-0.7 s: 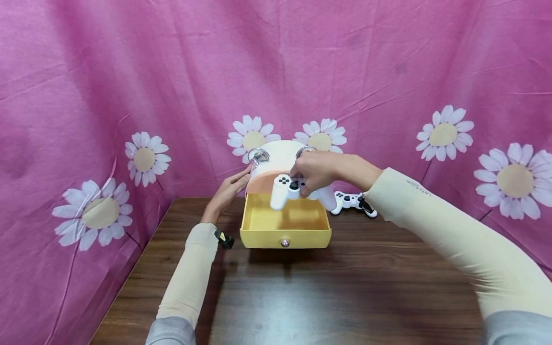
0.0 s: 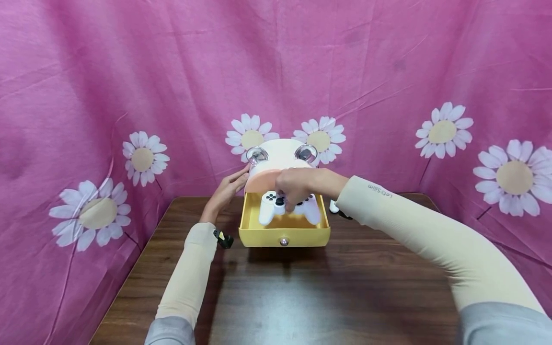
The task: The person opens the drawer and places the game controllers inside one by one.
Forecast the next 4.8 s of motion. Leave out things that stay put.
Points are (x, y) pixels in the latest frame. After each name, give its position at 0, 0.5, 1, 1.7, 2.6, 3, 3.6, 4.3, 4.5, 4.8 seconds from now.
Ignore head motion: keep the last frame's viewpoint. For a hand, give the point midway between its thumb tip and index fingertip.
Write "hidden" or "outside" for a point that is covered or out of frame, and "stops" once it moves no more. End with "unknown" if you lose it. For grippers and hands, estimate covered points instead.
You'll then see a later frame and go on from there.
right hand: (295, 209) (290, 217) (291, 211) (293, 205) (300, 215) (297, 234) (294, 247) stops

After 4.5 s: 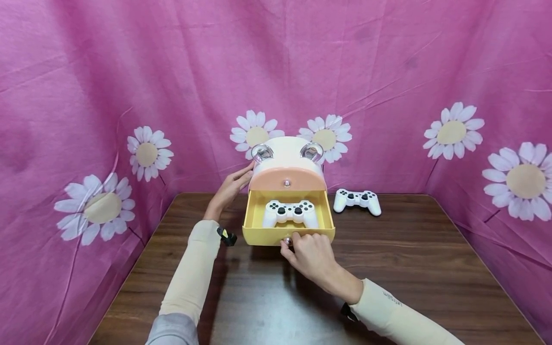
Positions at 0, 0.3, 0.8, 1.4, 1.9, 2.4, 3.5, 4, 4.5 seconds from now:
white game controller: (290, 211) (290, 211) (289, 204) (288, 194) hidden hidden hidden hidden hidden
yellow drawer: (289, 221) (288, 221) (287, 215) (287, 206) (287, 200) stops
right hand: (296, 247) (296, 246) (293, 236) (293, 219) (294, 209) (295, 208) (293, 224) (295, 226) (293, 237)

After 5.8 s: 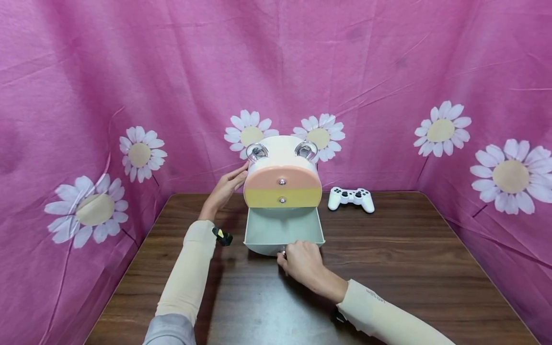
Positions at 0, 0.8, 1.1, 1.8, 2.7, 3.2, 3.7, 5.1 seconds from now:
right hand: (292, 262) (292, 267) (295, 264) (323, 226) (343, 196) (349, 188) (354, 188) (357, 203)

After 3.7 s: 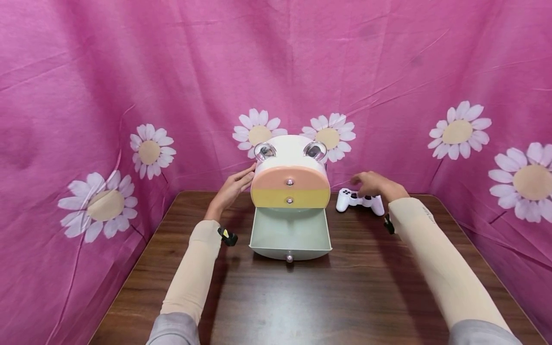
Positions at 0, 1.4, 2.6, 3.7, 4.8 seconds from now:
right hand: (364, 190) (366, 205) (366, 202) (368, 195) (365, 203)

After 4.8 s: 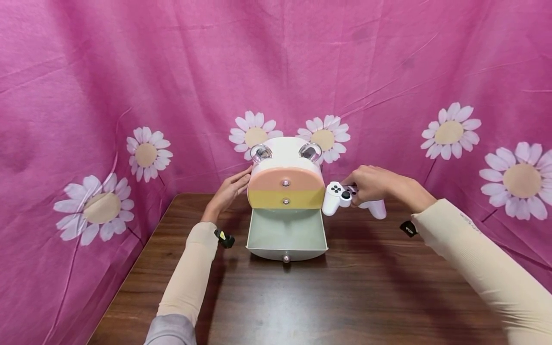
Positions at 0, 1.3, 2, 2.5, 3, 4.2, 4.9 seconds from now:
white game controller: (354, 197) (321, 208) (303, 209) (295, 212) (290, 223) (287, 230) (288, 230)
right hand: (360, 202) (326, 212) (308, 213) (298, 216) (295, 225) (290, 231) (290, 227)

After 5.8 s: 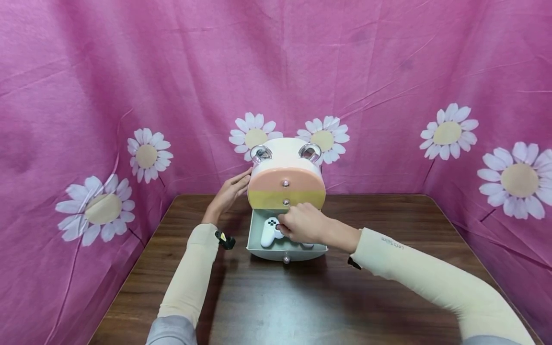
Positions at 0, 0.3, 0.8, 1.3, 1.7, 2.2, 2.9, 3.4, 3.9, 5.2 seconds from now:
white game controller: (287, 230) (287, 230) (287, 230) (287, 230) (287, 230) (287, 226) (288, 218) (287, 213) (287, 211) hidden
pale green drawer: (287, 237) (287, 237) (287, 237) (287, 237) (287, 236) (287, 235) (288, 229) (286, 224) (286, 221) (285, 215)
right hand: (290, 230) (292, 242) (294, 261) (296, 265) (292, 268) (295, 263) (296, 251) (293, 241) (293, 234) (293, 225)

